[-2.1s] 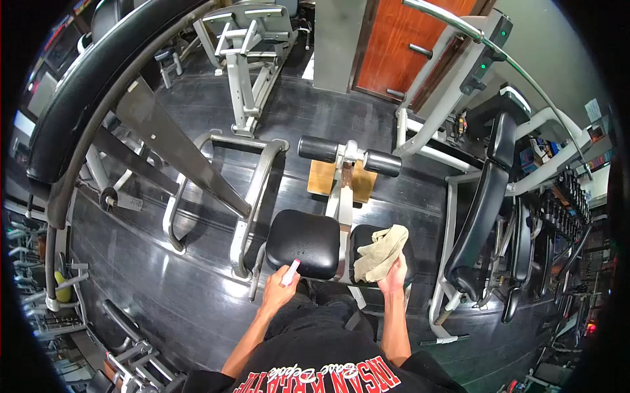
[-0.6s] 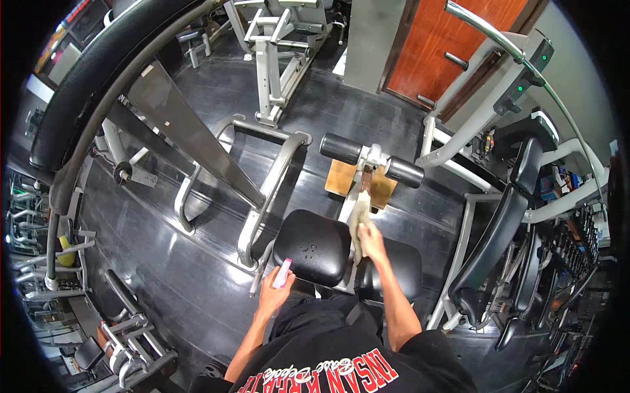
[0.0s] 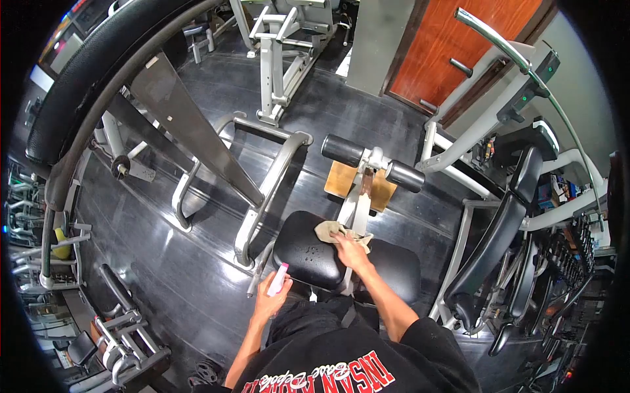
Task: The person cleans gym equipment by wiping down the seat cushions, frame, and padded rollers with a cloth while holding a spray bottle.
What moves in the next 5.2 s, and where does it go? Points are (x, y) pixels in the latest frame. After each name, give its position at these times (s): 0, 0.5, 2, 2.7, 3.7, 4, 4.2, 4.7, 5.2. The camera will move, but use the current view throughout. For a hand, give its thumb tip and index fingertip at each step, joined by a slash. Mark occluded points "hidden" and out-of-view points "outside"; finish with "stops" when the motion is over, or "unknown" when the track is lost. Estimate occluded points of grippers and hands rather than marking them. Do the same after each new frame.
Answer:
beige cloth: (340, 234) (334, 239) (322, 251) (306, 224) (322, 215) (307, 213) (289, 221) (330, 250) (343, 227)
spray bottle with white and pink nozzle: (278, 281) (271, 278) (275, 285) (280, 287) (266, 286) (247, 291) (238, 295) (231, 291) (256, 292)
left hand: (290, 281)/(288, 278) (286, 278)/(283, 275) (291, 283)/(288, 279) (296, 287)/(292, 282) (280, 286)/(278, 282) (264, 290)/(262, 286) (252, 295)/(250, 291) (245, 293)/(244, 289) (269, 293)/(268, 289)
right hand: (339, 246)/(333, 236) (330, 254)/(323, 243) (321, 276)/(306, 265) (296, 236)/(291, 226) (316, 220)/(316, 214) (294, 220)/(295, 213) (273, 243)/(275, 238) (328, 270)/(323, 258) (329, 230)/(331, 222)

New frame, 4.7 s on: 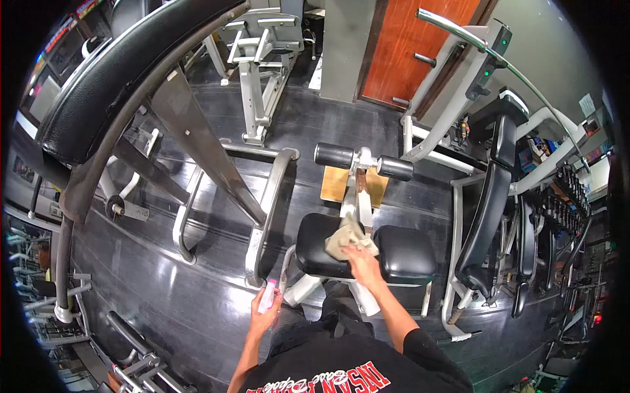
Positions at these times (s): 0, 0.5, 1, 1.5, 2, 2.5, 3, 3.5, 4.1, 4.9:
beige cloth: (349, 241) (353, 221) (334, 229) (313, 237) (304, 245) (332, 266) (385, 246) (362, 213) (369, 256) (285, 277)
spray bottle with white and pink nozzle: (267, 298) (292, 291) (291, 290) (296, 284) (280, 301) (268, 308) (291, 297) (296, 295) (291, 306) (253, 323)
left hand: (282, 295)/(279, 293) (306, 290)/(303, 287) (305, 287)/(302, 284) (310, 281)/(307, 278) (294, 297)/(292, 293) (283, 306)/(280, 303) (307, 294)/(303, 289) (310, 292)/(306, 289) (306, 304)/(303, 299) (267, 321)/(264, 316)
right hand: (352, 260)/(344, 249) (342, 226)/(341, 219) (343, 249)/(329, 242) (318, 263)/(303, 253) (295, 276)/(288, 267) (356, 294)/(350, 288) (402, 240)/(397, 237) (357, 224)/(358, 219) (367, 270)/(367, 266) (302, 277)/(299, 264)

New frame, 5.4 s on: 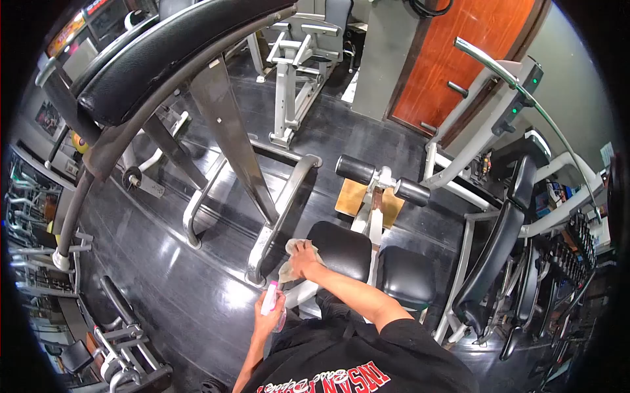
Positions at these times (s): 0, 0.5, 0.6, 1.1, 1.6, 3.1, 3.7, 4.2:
beige cloth: (295, 260) (295, 245) (297, 233) (352, 235) (376, 234) (354, 232) (331, 230) (361, 232)
spray bottle with white and pink nozzle: (270, 300) (271, 301) (272, 304) (280, 302) (283, 292) (283, 280) (295, 282) (289, 277)
left hand: (284, 297)/(281, 294) (283, 294)/(280, 292) (284, 297)/(280, 296) (292, 299)/(289, 297) (297, 292)/(295, 288) (298, 281)/(297, 278) (309, 283)/(307, 280) (305, 279)/(303, 275)
right hand: (297, 267)/(296, 258) (302, 232)/(302, 229) (308, 226)/(308, 225) (351, 234)/(351, 238) (371, 241)/(369, 249) (359, 247)/(363, 238) (319, 232)/(318, 223) (364, 245)/(363, 240)

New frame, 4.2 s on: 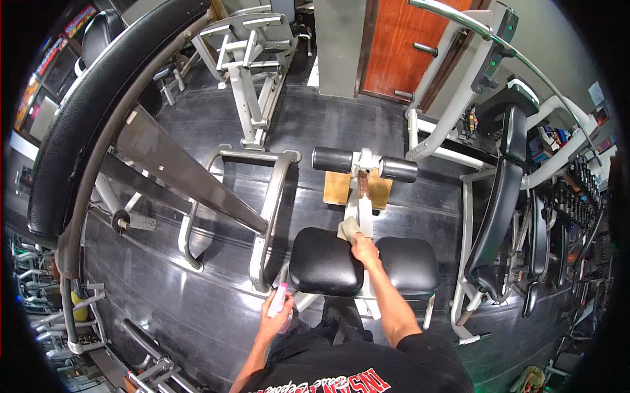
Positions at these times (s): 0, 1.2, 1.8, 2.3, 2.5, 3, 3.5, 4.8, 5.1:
beige cloth: (348, 230) (300, 262) (302, 270) (304, 271) (301, 279) (354, 279) (344, 228) (302, 283) (360, 299)
spray bottle with white and pink nozzle: (278, 302) (262, 306) (252, 305) (249, 304) (248, 302) (255, 296) (265, 296) (263, 336) (264, 346)
left hand: (293, 300)/(291, 296) (276, 305)/(274, 302) (268, 304)/(266, 300) (264, 304)/(262, 300) (263, 302)/(261, 298) (270, 297)/(268, 292) (281, 296)/(279, 292) (276, 335)/(274, 331) (278, 346)/(276, 341)
right hand: (354, 244)/(352, 239) (316, 270)/(306, 260) (295, 284)/(286, 276) (296, 286)/(290, 273) (294, 294)/(284, 284) (367, 284)/(366, 275) (353, 230)/(355, 226) (304, 305)/(298, 298) (360, 315)/(352, 310)

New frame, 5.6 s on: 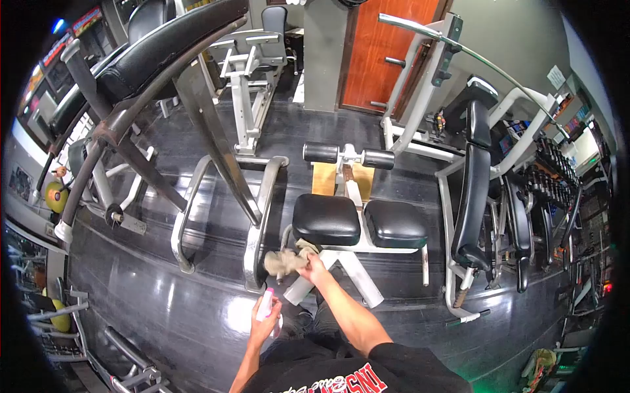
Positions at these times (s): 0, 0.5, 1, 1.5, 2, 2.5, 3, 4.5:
beige cloth: (289, 260) (328, 253) (430, 252) (348, 254) (284, 237) (278, 235) (276, 284) (278, 257)
spray bottle with white and pink nozzle: (265, 306) (272, 292) (291, 280) (280, 289) (257, 309) (244, 325) (244, 325) (245, 319)
left hand: (280, 304)/(277, 300) (288, 290)/(284, 286) (306, 280)/(303, 276) (295, 289)/(291, 285) (271, 306)/(268, 303) (256, 321)/(254, 318) (256, 322)/(253, 319) (257, 315)/(254, 312)
right hand: (308, 252)/(301, 249) (354, 252)/(347, 247) (434, 251)/(431, 246) (333, 255)/(332, 256) (286, 237)/(287, 235) (281, 245)/(282, 226) (271, 297)/(268, 292) (283, 233)/(276, 232)

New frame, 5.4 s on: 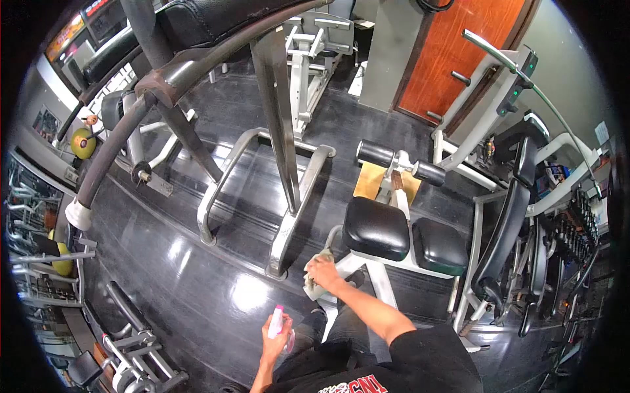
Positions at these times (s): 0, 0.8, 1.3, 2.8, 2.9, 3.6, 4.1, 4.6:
beige cloth: (317, 274) (326, 242) (319, 272) (459, 277) (449, 277) (356, 281) (428, 259) (414, 206)
spray bottle with white and pink nozzle: (276, 322) (273, 332) (284, 324) (325, 299) (324, 299) (328, 305) (369, 295) (386, 278)
left hand: (291, 320)/(287, 317) (288, 330)/(284, 326) (298, 323)/(295, 320) (340, 302)/(336, 298) (340, 302)/(336, 298) (343, 309)/(341, 303) (380, 301)/(379, 296) (398, 280)/(393, 275)
right hand: (313, 274)/(311, 272) (330, 234)/(331, 238) (319, 289)/(314, 279) (453, 279)/(459, 275) (438, 277)/(445, 276) (376, 279)/(365, 274) (436, 258)/(437, 252) (415, 222)/(413, 216)

